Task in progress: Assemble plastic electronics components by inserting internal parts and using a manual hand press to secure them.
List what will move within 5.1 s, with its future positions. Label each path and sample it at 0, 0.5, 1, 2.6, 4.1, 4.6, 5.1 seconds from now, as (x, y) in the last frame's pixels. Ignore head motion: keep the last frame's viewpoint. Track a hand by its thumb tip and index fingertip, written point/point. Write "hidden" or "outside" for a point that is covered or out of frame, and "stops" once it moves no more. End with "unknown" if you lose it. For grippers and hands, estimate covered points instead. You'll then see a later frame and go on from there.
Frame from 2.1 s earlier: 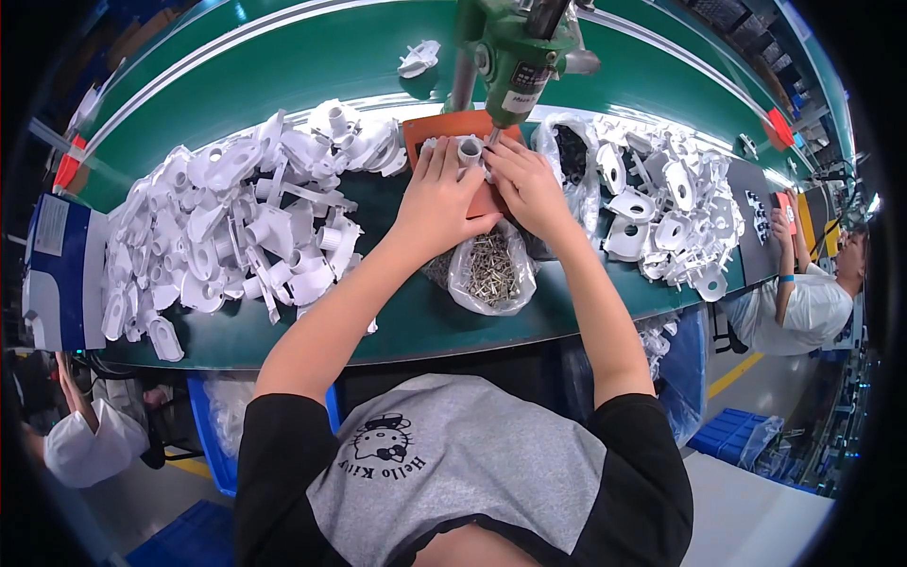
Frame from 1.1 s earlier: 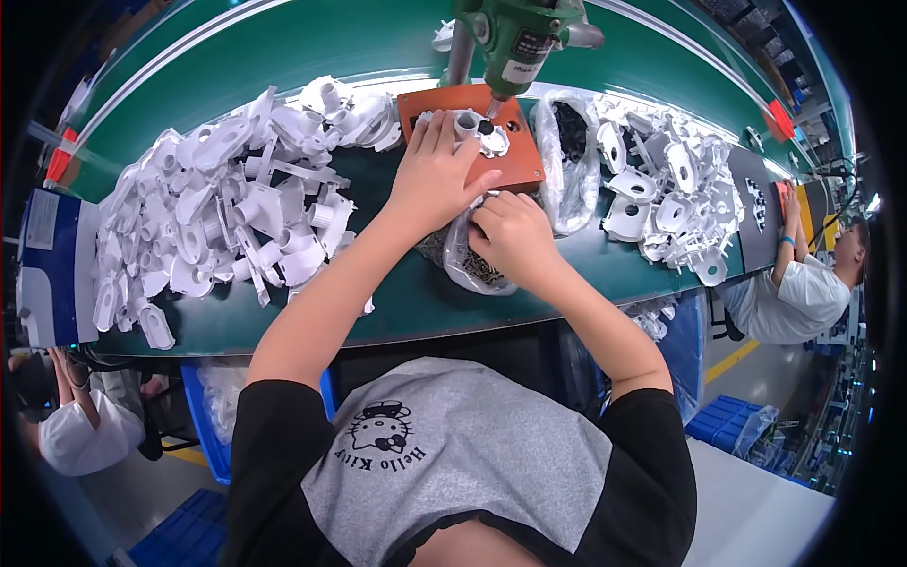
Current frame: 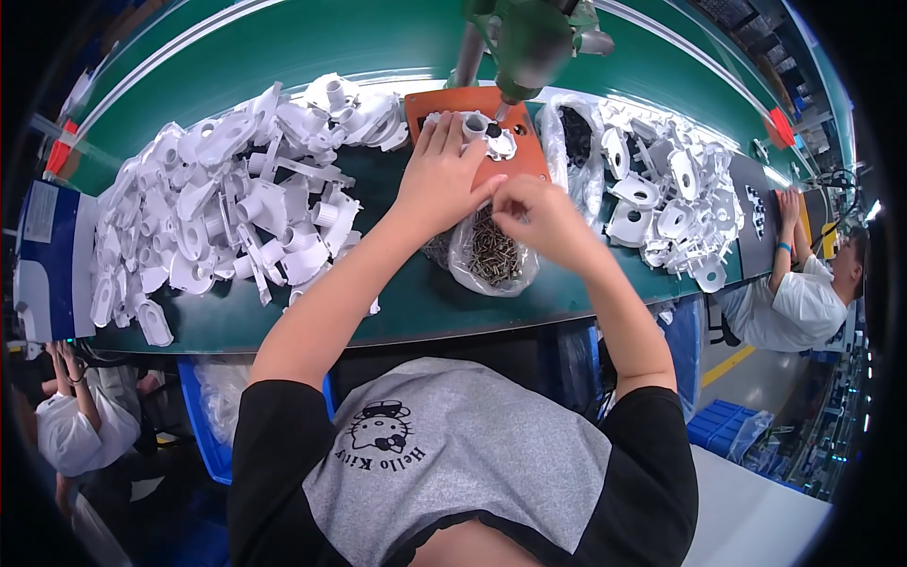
white plastic housing assembly: (478, 133) (478, 133) (478, 133) (478, 133) (489, 109) outside outside
white plastic housing with tube: hidden hidden hidden hidden hidden (380, 124) (370, 104)
small metal pin: (495, 213) (503, 126) (500, 124) hidden hidden hidden hidden
left hand: (499, 178)/(475, 139) (497, 177)/(473, 143) (495, 176)/(470, 141) (493, 176)/(470, 144) (465, 132)/(450, 105) (358, 124)/(362, 116) (340, 96)/(345, 91)
right hand: (499, 216)/(504, 208) (515, 125)/(509, 119) (503, 124)/(504, 107) unknown

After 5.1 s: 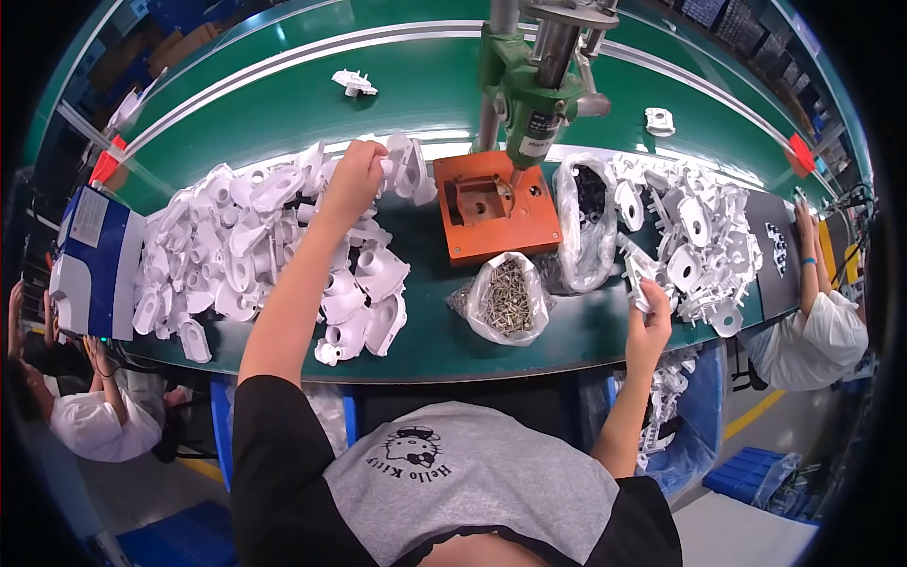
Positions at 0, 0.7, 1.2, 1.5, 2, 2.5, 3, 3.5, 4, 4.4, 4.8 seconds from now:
white plastic housing with tube: (404, 166) (388, 152) (461, 235) (461, 272) (465, 289) (462, 296) (466, 305) (467, 308) (478, 307) (475, 310) (522, 239)
white plastic plate with hole: (638, 271) (601, 276) (542, 255) (490, 261) (484, 276) (473, 286) (459, 311) (463, 311) (467, 313) (474, 312) (490, 271)
left hand: (377, 158)/(382, 153) (379, 133)/(372, 131) (457, 188)/(486, 198) (471, 206)/(492, 215) (477, 226)/(495, 238) (468, 240)/(484, 251) (466, 263)/(483, 274) (462, 263)/(481, 272) (472, 263)/(485, 278) (468, 271)/(476, 291) (476, 299)/(466, 259)
right hand: (638, 303)/(642, 285) (622, 269)/(623, 269) (580, 229)/(558, 200) (523, 233)/(501, 222) (517, 240)/(494, 231) (499, 252)/(487, 244) (498, 269)/(491, 265) (503, 274)/(492, 262) (507, 281)/(498, 267) (511, 280)/(506, 254) (551, 257)/(544, 236)

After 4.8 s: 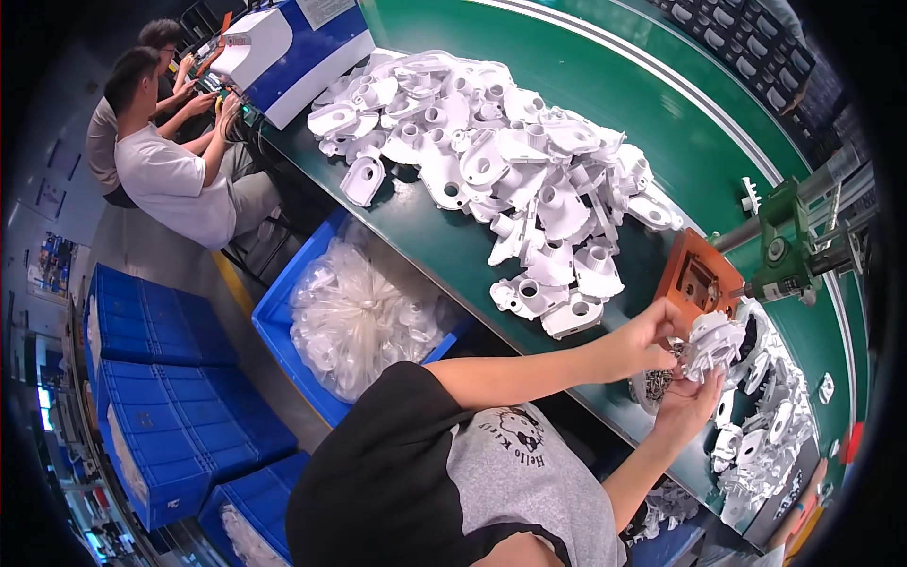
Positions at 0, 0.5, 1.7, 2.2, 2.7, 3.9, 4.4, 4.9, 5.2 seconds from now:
white plastic housing with tube: (711, 342) (693, 323) (708, 288) stops
white plastic plate with hole: (714, 353) (694, 343) (711, 308) (717, 308) (716, 316) hidden hidden (717, 315) (717, 315)
small black plastic insert: hidden hidden hidden (723, 364) (733, 312) hidden hidden (720, 302) (720, 302)
left hand: (673, 360)/(684, 326) (678, 332)/(677, 315) (689, 286)/(702, 280) (690, 293)/(694, 285) (687, 314)/(693, 301) (697, 317)/(700, 302) (700, 319)/(705, 307) (691, 314)/(699, 300) (691, 319)/(701, 305)
right hand: (713, 369)/(715, 350) (702, 374)/(714, 356) (707, 363)/(711, 366) (715, 366)/(729, 358) (731, 318)/(736, 312) (717, 309)/(723, 293) (717, 321)/(720, 310) (663, 364)/(670, 358) (673, 362)/(677, 359)

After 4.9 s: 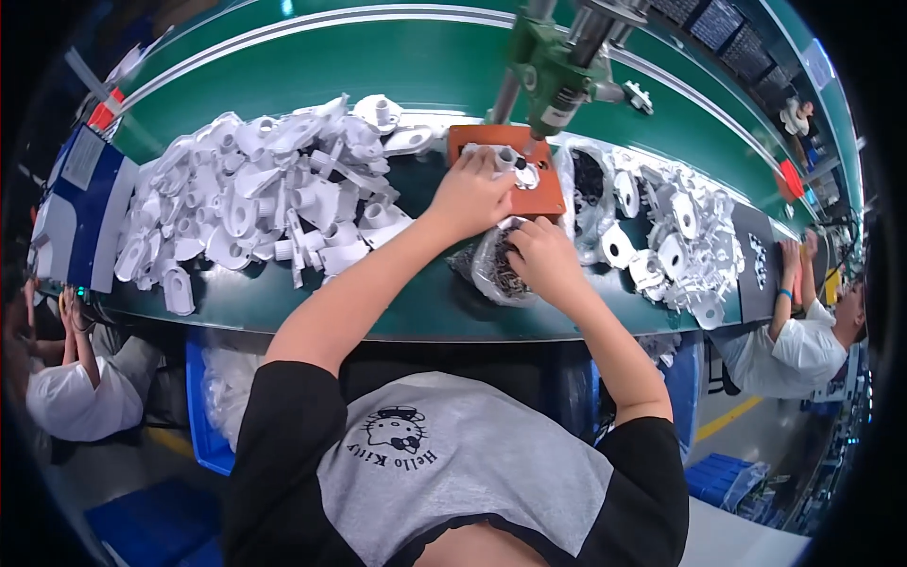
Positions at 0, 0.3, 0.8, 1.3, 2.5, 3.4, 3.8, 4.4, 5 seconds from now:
hand press lever: hidden hidden hidden hidden hidden (657, 163) (679, 81) hidden hidden
white plastic housing with tube: (503, 160) (503, 160) (503, 160) (503, 160) (503, 160) (503, 160) (503, 160) (481, 139) (395, 32)
small metal pin: hidden hidden (539, 217) (532, 161) (521, 162) hidden hidden hidden hidden
left hand: (505, 193)/(503, 177) (508, 198)/(508, 179) (509, 200)/(507, 183) (500, 195)/(498, 183) (501, 196)/(498, 183) (485, 194)/(480, 183) (499, 195)/(494, 164) (492, 146)/(476, 135) (460, 166)/(445, 139)
right hand: (511, 254)/(515, 244) (516, 246)/(519, 241) (545, 214)/(542, 212) (543, 161)/(542, 156) (571, 160)/(562, 147) (702, 263)/(682, 274) (768, 85)/(745, 73) (642, 189)/(642, 176) (622, 255)/(628, 240)

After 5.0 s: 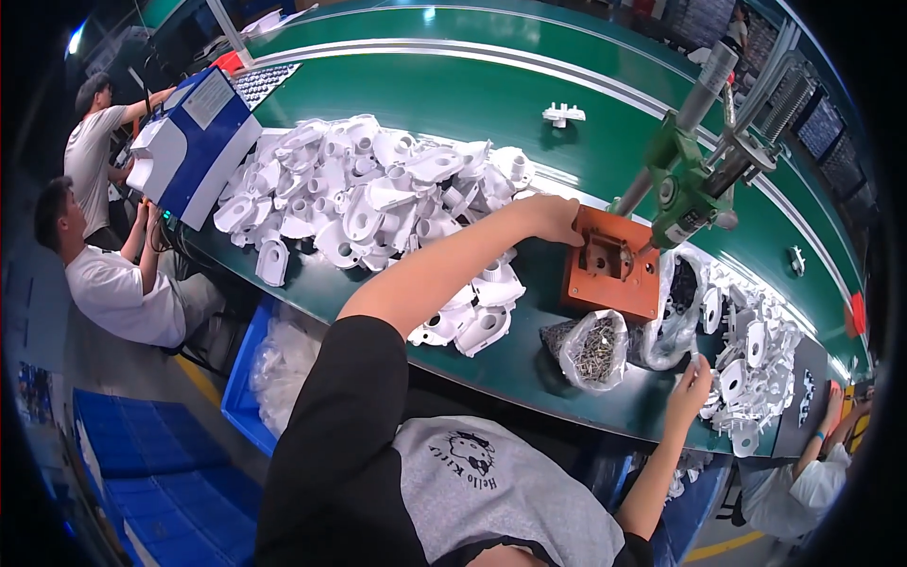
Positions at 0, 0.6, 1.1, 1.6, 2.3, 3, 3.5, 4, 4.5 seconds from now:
white plastic housing with tube: (542, 204) (547, 203) (572, 184) (628, 289) (613, 309) (620, 324) (630, 318) (634, 310) (644, 297)
white plastic plate with hole: (694, 363) (679, 350) (662, 338) (644, 319) (627, 319) (644, 311) (644, 306) (645, 303) (655, 300)
left hand: (575, 245)/(568, 212) (544, 218)/(554, 210) (557, 186)/(564, 172) (643, 290)/(632, 272) (621, 274)/(629, 284) (625, 288)/(612, 295) (625, 300)/(620, 306) (630, 316)/(619, 308) (630, 310)/(623, 291)
right hand: (690, 367)/(699, 354) (704, 344)/(693, 336) (683, 335)/(682, 313) (658, 300)/(653, 271) (655, 297)/(639, 274) (648, 297)/(650, 283) (642, 302)/(652, 280) (652, 307)/(656, 282) (676, 318)/(679, 290)

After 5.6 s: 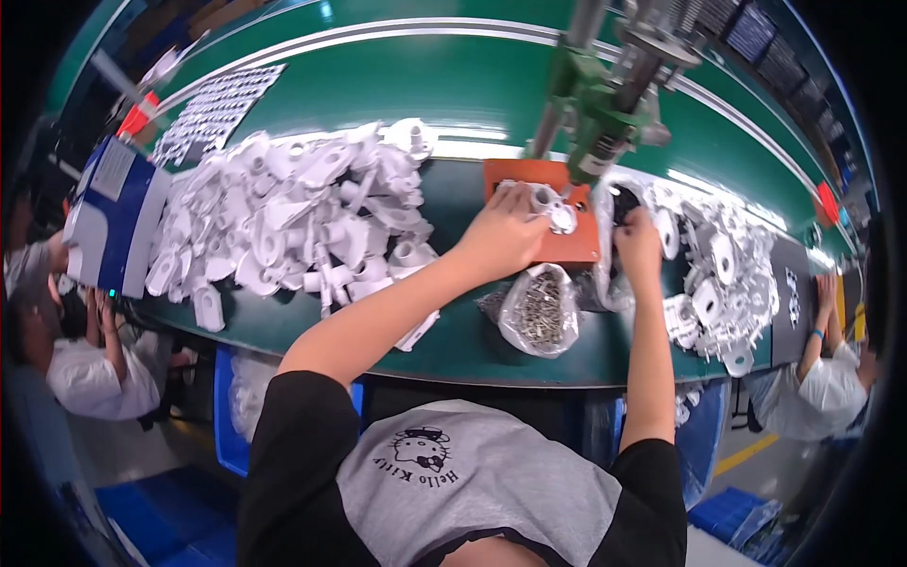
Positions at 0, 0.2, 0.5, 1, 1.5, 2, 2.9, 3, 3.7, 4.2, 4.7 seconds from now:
small metal pin: hidden hidden hidden hidden hidden hidden hidden hidden (564, 284) (568, 199) (562, 202)
left hand: (538, 234)/(544, 217) (542, 239)/(546, 220) (542, 235)/(547, 219) (546, 226)/(547, 214) (542, 245)/(535, 203) (540, 253)/(527, 192) (544, 243)/(534, 196) (548, 244)/(539, 197) (548, 244)/(541, 202) (539, 245)/(537, 218) (542, 243)/(537, 219)
right hand: (627, 227)/(631, 220) (636, 212)/(632, 191) (583, 195)/(585, 188) (580, 207)/(584, 202) (572, 204)/(574, 194) (565, 211)/(567, 203) (558, 300)/(556, 282) (558, 309)/(556, 295) (574, 288)/(572, 279) (581, 193)/(576, 191) (565, 203)/(569, 203)

